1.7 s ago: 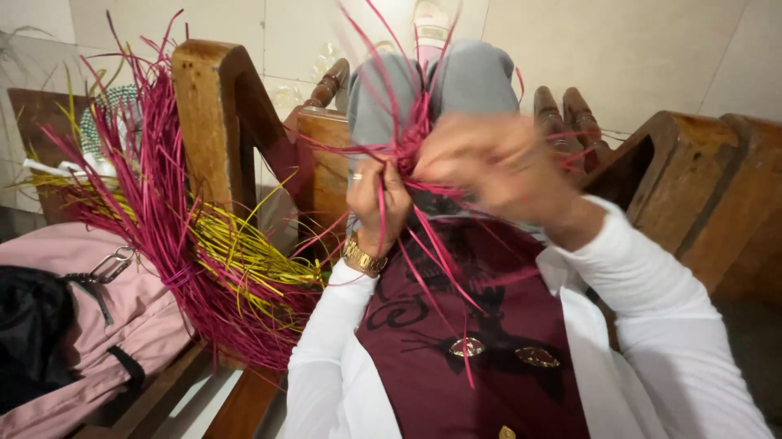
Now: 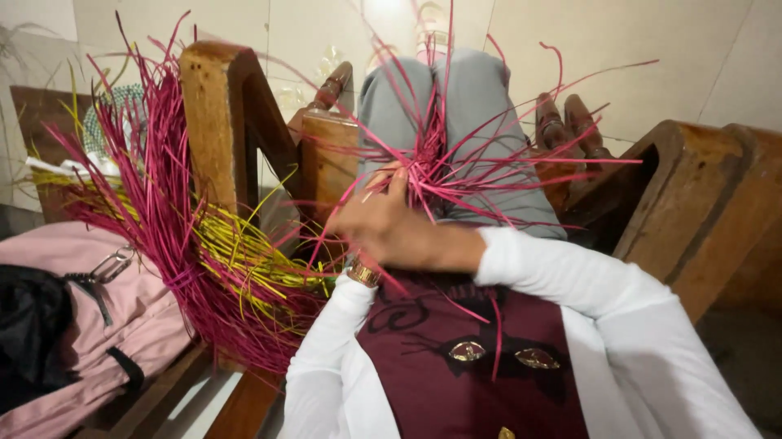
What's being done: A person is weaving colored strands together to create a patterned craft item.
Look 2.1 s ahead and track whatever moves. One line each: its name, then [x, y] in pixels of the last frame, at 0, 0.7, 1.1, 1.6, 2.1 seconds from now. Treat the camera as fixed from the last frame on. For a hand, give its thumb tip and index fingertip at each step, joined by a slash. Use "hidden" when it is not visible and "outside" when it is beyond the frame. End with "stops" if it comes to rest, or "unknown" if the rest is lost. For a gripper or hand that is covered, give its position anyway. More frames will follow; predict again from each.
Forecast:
pink woven strand craft piece: [415, 171] [408, 175] [395, 179] [392, 174] [408, 159]
left hand: [404, 175]/[405, 179] [393, 172]/[403, 175] [265, 209]/[218, 226] [374, 156]/[373, 162] [399, 161]/[401, 170]
right hand: [353, 231]/[344, 227] [412, 178]/[399, 157] [407, 183]/[394, 162] [406, 180]/[395, 180] [420, 170]/[419, 156]

